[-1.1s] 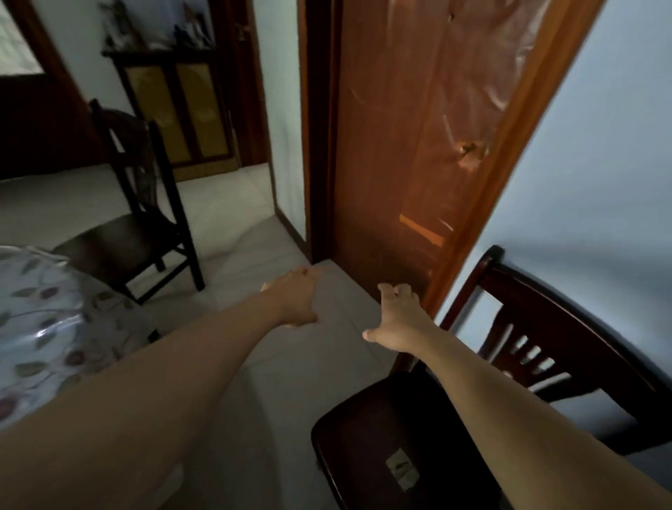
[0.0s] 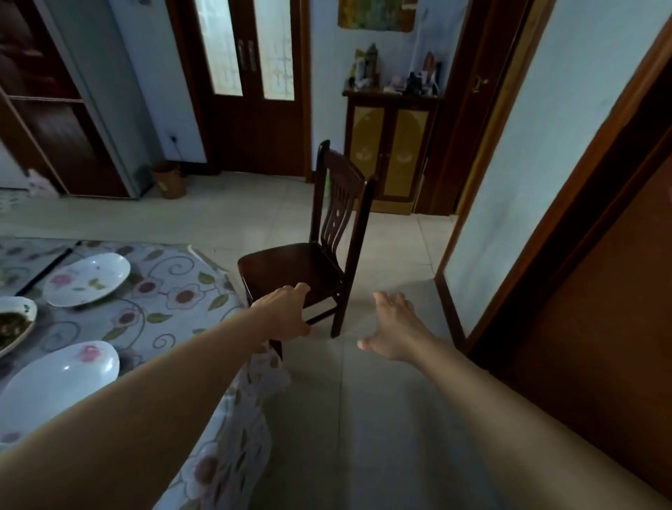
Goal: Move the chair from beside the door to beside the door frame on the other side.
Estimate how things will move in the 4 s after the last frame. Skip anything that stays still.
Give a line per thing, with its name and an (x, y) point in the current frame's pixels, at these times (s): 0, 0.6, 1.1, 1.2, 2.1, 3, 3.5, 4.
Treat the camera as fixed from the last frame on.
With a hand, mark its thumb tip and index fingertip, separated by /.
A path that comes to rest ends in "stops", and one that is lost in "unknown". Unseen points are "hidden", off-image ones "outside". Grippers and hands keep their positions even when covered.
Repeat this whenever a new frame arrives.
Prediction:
dark wooden chair: (315, 256) (315, 256) (315, 256) (315, 256) (328, 247) (372, 226) (429, 234) (454, 243)
left hand: (310, 328)/(307, 282) (310, 239)/(301, 212) (320, 192)/(318, 172) (324, 186)/(323, 166) (344, 166)/(347, 167) (386, 146)/(388, 145) (459, 153)/(463, 157) (501, 165)/(505, 170)
right hand: (357, 340)/(374, 293) (346, 237)/(350, 217) (342, 190)/(345, 172) (342, 183)/(348, 165) (349, 178)/(350, 171) (391, 165)/(391, 160) (464, 172)/(463, 168) (502, 180)/(507, 180)

